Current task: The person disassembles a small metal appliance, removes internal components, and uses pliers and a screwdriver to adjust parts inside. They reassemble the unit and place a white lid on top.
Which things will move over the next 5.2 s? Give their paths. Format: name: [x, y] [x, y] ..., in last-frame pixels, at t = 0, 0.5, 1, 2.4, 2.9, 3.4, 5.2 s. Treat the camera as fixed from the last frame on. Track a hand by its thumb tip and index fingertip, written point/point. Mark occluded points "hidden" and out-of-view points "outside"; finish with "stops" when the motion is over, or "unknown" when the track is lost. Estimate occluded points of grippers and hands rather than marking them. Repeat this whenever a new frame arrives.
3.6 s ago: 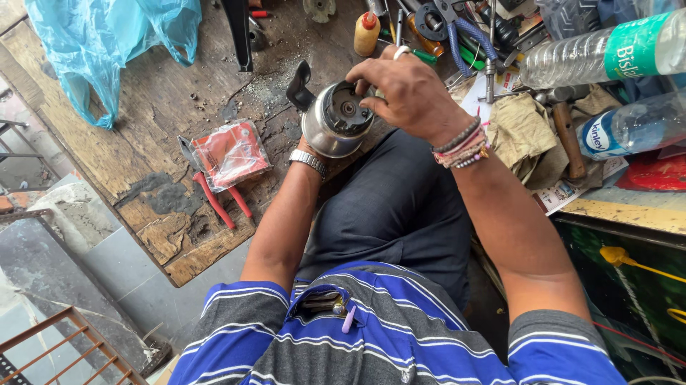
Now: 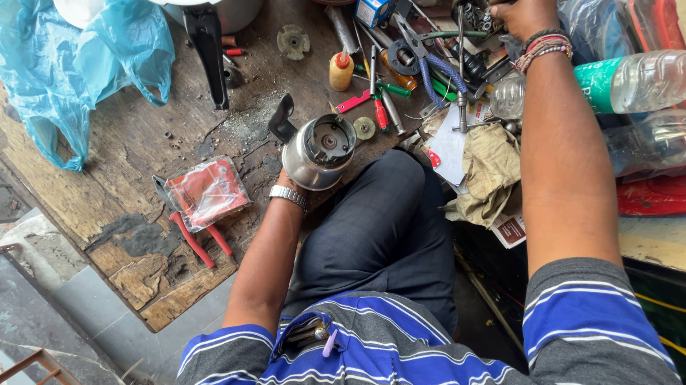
left hand: [311, 123]/[325, 114] [319, 123]/[333, 112] [327, 133]/[330, 118] [339, 139]/[339, 122] [324, 118]/[327, 103] [329, 131]/[332, 114] [313, 126]/[323, 115]

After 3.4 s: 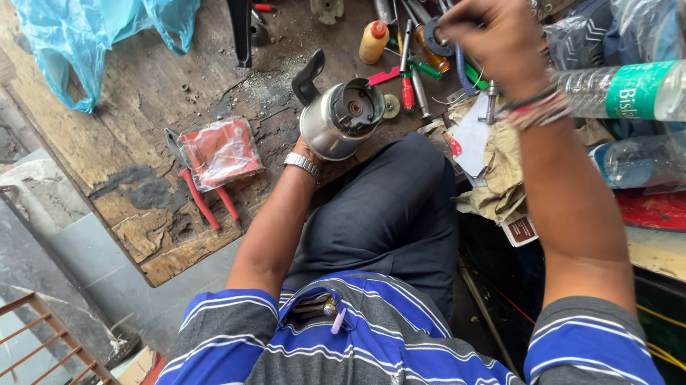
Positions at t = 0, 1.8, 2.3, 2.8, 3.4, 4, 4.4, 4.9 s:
small off-white plastic coupler: [390, 106] [390, 106] [390, 106] [390, 106] [394, 108] [364, 101] [361, 107] [364, 102]
left hand: [349, 107]/[354, 90] [333, 100]/[345, 90] [332, 98]/[347, 91] [331, 97]/[344, 90] [357, 105]/[359, 88] [357, 105]/[361, 87] [360, 106]/[363, 90] [354, 104]/[356, 89]

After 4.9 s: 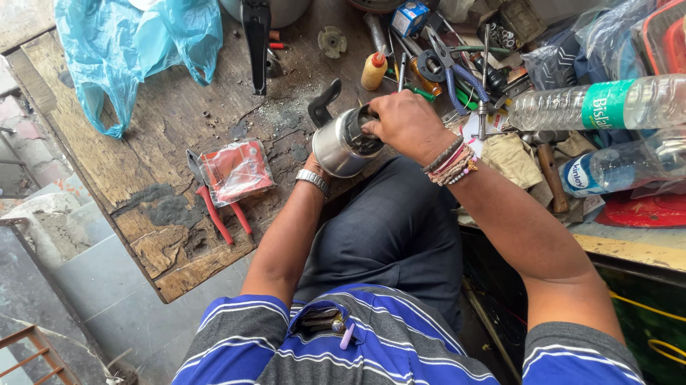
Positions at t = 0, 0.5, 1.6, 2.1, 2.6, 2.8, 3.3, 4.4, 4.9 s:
right hand: [365, 132]/[371, 114] [395, 111]/[380, 106] [406, 104]/[392, 76] [369, 122]/[381, 87] [367, 120]/[368, 91] [364, 130]/[369, 102] [364, 135]/[375, 112] [371, 144]/[368, 122] [354, 154]/[383, 97]

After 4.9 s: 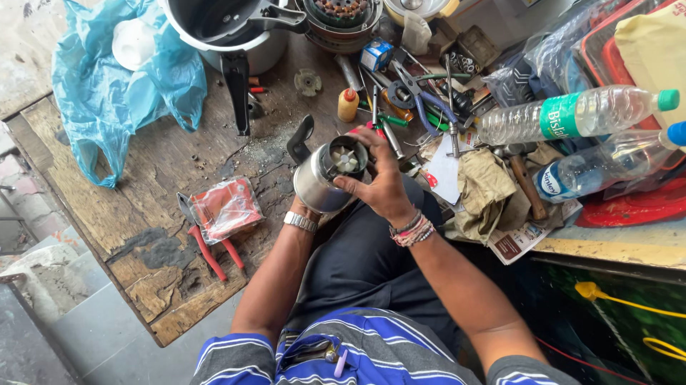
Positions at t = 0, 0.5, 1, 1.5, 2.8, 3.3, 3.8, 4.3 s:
steel mixer jar with black handle: [329, 173] [311, 170] [373, 140] [382, 141] [354, 129] [333, 157] [368, 152] [371, 153]
left hand: [332, 156]/[345, 145] [314, 157]/[320, 144] [362, 183]/[347, 154] [365, 181]/[352, 164] [300, 131]/[311, 146] [318, 186]/[309, 161] [330, 173]/[332, 146] [332, 173]/[336, 146]
right hand: [336, 183]/[358, 129] [358, 151]/[357, 132] [390, 119]/[358, 111] [395, 117]/[359, 111] [364, 136]/[337, 154] [361, 131]/[337, 134] [376, 128]/[354, 128] [378, 128]/[356, 127]

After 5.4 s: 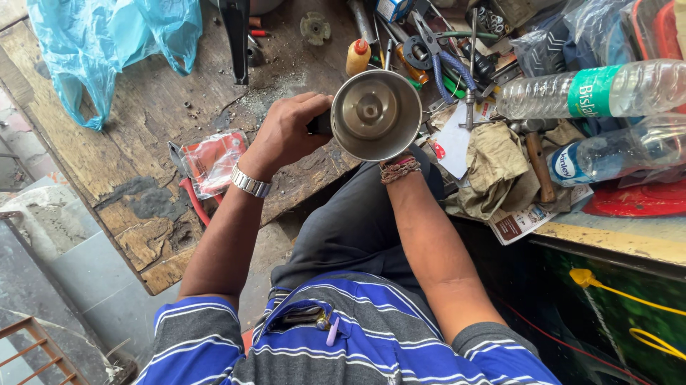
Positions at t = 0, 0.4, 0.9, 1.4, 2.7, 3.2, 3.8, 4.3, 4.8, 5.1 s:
steel mixer jar with black handle: [376, 115] [375, 116] [377, 115] [376, 116] [335, 112] [334, 93] [337, 88] stops
blue plastic bag: [107, 41] [107, 41] [107, 41] [107, 41] [107, 41] [107, 41] [108, 50] [190, 110] [205, 114] [267, 118]
white plastic lid: hidden hidden hidden hidden hidden hidden hidden [174, 58] [187, 68] [206, 100]
left hand: [335, 133]/[338, 107] [335, 135]/[337, 108] [338, 136]/[338, 110] [337, 136]/[338, 111] [312, 150]/[295, 128] [317, 134]/[299, 108] [185, 51]/[182, 39] [201, 49]/[145, 15] [235, 85]/[162, 42] [181, 116]/[210, 87]
right hand: [388, 86]/[367, 82] [388, 88]/[368, 84] [388, 89]/[368, 84] [385, 90]/[367, 85] [369, 88]/[364, 81] [369, 89]/[375, 83] [368, 90]/[374, 85] [371, 92]/[375, 88] stops

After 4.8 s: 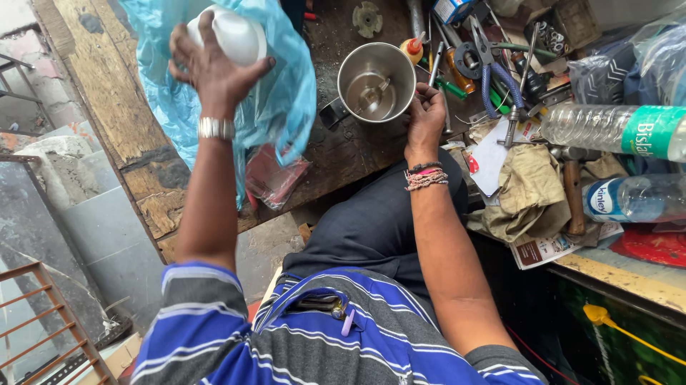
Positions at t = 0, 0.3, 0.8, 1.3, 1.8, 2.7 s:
steel mixer jar with black handle: [376, 83] [376, 83] [376, 83] [376, 83] [378, 93] [260, 44]
blue plastic bag: [241, 91] [305, 105] [253, 83] stops
white plastic lid: [229, 41] [246, 77] [256, 87] [372, 66] [376, 77] [249, 27]
left hand: [274, 65]/[207, 10] [220, 91]/[250, 63] [224, 143]/[262, 59] [389, 109]/[380, 39] [391, 128]/[388, 51] [288, 74]/outside
right hand: [411, 91]/[417, 86] [412, 92]/[419, 86] [424, 83]/[426, 81] [421, 81]/[426, 77] [416, 80]/[419, 79] [393, 81]/[393, 79]

